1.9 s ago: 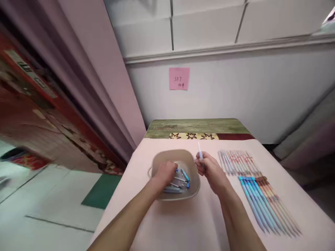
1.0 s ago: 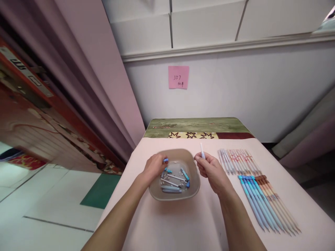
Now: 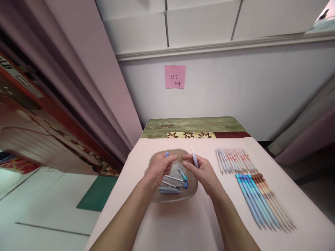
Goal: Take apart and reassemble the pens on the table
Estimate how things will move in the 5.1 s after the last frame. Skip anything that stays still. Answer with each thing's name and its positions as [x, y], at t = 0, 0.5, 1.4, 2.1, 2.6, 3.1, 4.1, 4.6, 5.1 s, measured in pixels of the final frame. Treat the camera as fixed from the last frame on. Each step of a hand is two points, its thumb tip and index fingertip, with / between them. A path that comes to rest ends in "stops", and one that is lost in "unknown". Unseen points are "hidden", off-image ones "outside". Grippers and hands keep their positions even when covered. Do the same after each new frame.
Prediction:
lavender-blue pen barrel: [195, 160] [202, 159] [198, 159] [192, 164] [193, 164] [191, 167] [195, 168] [193, 172] [194, 170]
blue pen upper section: [167, 154] [172, 157] [166, 160] [165, 169] [168, 169] [168, 170] [174, 170] [177, 171] [178, 171]
left hand: [177, 156]/[172, 163] [183, 160]/[178, 165] [177, 161]/[172, 168] [179, 166]/[176, 169] [181, 166]/[177, 171] [180, 166]/[176, 172] [173, 170]/[173, 168] [175, 171]/[176, 170] [176, 171]/[177, 169]
right hand: [184, 162]/[183, 159] [187, 160]/[188, 160] [188, 161]/[188, 162] [179, 169]/[177, 164] [181, 169]/[178, 166] [183, 168]/[181, 168] [186, 170]/[186, 173] [185, 171]/[182, 172] [184, 171]/[181, 172]

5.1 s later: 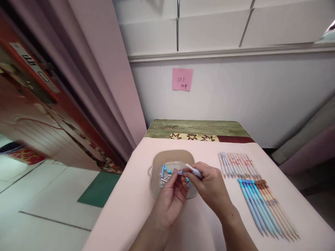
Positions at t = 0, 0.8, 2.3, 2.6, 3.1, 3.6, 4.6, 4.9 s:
lavender-blue pen barrel: [196, 172] [186, 173] [185, 175] [179, 173] [180, 175] [182, 174] [187, 181] [216, 177]
blue pen upper section: [179, 172] [168, 167] [164, 165] [164, 165] [162, 164] [162, 161] [178, 163] [211, 156]
left hand: [177, 171]/[179, 170] [164, 165]/[167, 167] [173, 165]/[171, 166] [174, 167]/[168, 164] [173, 167]/[166, 161] [172, 166]/[167, 159] [186, 168]/[180, 162] [164, 154]/[163, 154]
right hand: [186, 172]/[183, 173] [189, 174]/[189, 178] [182, 176]/[179, 174] [181, 172]/[180, 184] [179, 176]/[180, 179] [176, 176]/[179, 172] [189, 177]/[185, 182] [214, 172]/[210, 171]

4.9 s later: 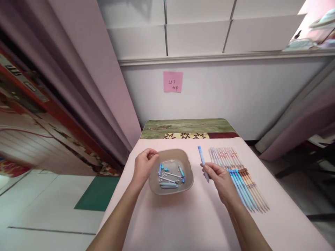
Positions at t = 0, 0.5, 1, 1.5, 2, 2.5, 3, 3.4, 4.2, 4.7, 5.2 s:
lavender-blue pen barrel: [205, 171] [202, 189] [200, 191] [198, 196] [201, 208] [200, 240] [231, 193] [230, 182] [232, 191] stops
blue pen upper section: [201, 153] [196, 167] [192, 178] [189, 181] [190, 190] [191, 214] [227, 181] hidden hidden hidden hidden
small blue pen cap: [183, 181] [182, 173] [180, 165] [184, 173] [185, 183] [187, 204] [224, 174] [225, 171] stops
left hand: [160, 156]/[159, 155] [182, 182]/[187, 184] [179, 163]/[180, 163] [183, 170]/[183, 169] [184, 180]/[185, 177] [187, 203]/[187, 196] [198, 215]/[195, 210] [182, 201]/[181, 198] [169, 192]/[178, 189] [173, 193]/[178, 188] [172, 194]/[177, 191]
right hand: [204, 167]/[201, 166] [201, 179]/[198, 181] [202, 192]/[200, 192] [199, 197]/[197, 197] [200, 207]/[197, 206] [195, 235]/[196, 230] [232, 197]/[231, 197] [231, 187]/[231, 188] [241, 171]/[242, 173] [235, 181]/[234, 182] [229, 179]/[232, 183]

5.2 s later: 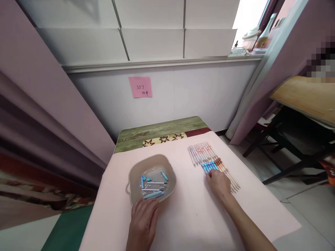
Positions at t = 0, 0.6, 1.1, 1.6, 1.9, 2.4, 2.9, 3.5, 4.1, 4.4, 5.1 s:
light blue pen barrel: [152, 195] [152, 195] [152, 195] [152, 195] [152, 195] [158, 195] [156, 184] [158, 187] [136, 203] [121, 212] [118, 219]
white pen refill: hidden hidden hidden [151, 185] [150, 179] [166, 165] [169, 163] [163, 168] [135, 192] [112, 205] [113, 213]
left hand: [155, 210]/[160, 205] [156, 208]/[160, 202] [154, 207]/[158, 198] [117, 207]/[119, 206] [119, 198]/[120, 197] [152, 199]/[155, 199] [156, 188]/[159, 185] [158, 194]/[160, 193] [138, 209]/[138, 207] [120, 213]/[121, 205] [127, 209]/[127, 212]
right hand: [209, 174]/[211, 177] [211, 176]/[212, 178] [192, 172]/[194, 175] [161, 182]/[158, 182] [159, 180]/[158, 180] [165, 172]/[166, 171] [166, 165]/[168, 165] [161, 172]/[163, 173] [159, 179]/[157, 177] [155, 176]/[154, 178] [142, 189]/[141, 181]

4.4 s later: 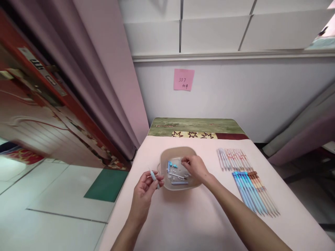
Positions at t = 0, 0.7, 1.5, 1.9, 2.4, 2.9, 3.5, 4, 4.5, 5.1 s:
light blue pen barrel: [155, 181] [151, 185] [158, 173] [151, 176] [150, 175] [157, 173] [161, 173] [158, 170] [149, 170] [154, 170]
white pen refill: [151, 172] [150, 178] [158, 164] [151, 168] [149, 167] [156, 166] [159, 166] [156, 163] [146, 163] [152, 163]
blue pen upper section: [169, 166] [168, 165] [167, 165] [159, 168] [158, 168] [165, 168] [169, 168] [167, 166] [158, 167] [163, 167]
left hand: [158, 180]/[157, 174] [161, 179]/[159, 182] [172, 168]/[168, 164] [164, 170]/[159, 162] [162, 170]/[157, 163] [170, 169]/[164, 164] [175, 168]/[170, 165] [170, 165]/[167, 163] [162, 165]/[158, 163] [166, 165]/[162, 162]
right hand: [184, 162]/[182, 164] [169, 170]/[168, 163] [170, 158]/[170, 158] [182, 175]/[179, 176] [182, 174]/[180, 174] [188, 167]/[188, 167] [181, 180]/[180, 178] [177, 169]/[179, 168] [173, 179]/[172, 179] [181, 170]/[180, 171]

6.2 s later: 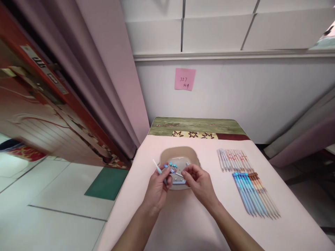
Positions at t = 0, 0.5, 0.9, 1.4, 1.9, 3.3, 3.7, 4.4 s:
light blue pen barrel: [160, 172] [168, 171] [184, 180] [189, 181] [190, 181] [191, 179] [191, 178] [189, 176]
white pen refill: [155, 163] [160, 163] [174, 170] [175, 171] [176, 171] hidden hidden hidden
blue pen upper section: [168, 167] [172, 168] [159, 159] [163, 162] [163, 161] [174, 164] stops
left hand: [172, 168]/[170, 165] [173, 166]/[174, 165] [161, 159]/[160, 155] [165, 161]/[164, 158] [167, 160]/[163, 157] [180, 167]/[179, 166] stops
right hand: [181, 173]/[183, 177] [174, 178]/[172, 174] [186, 184]/[185, 181] [192, 185]/[189, 181] [192, 186]/[190, 181] [193, 183]/[193, 181] [194, 182]/[193, 181] [193, 181]/[191, 185]

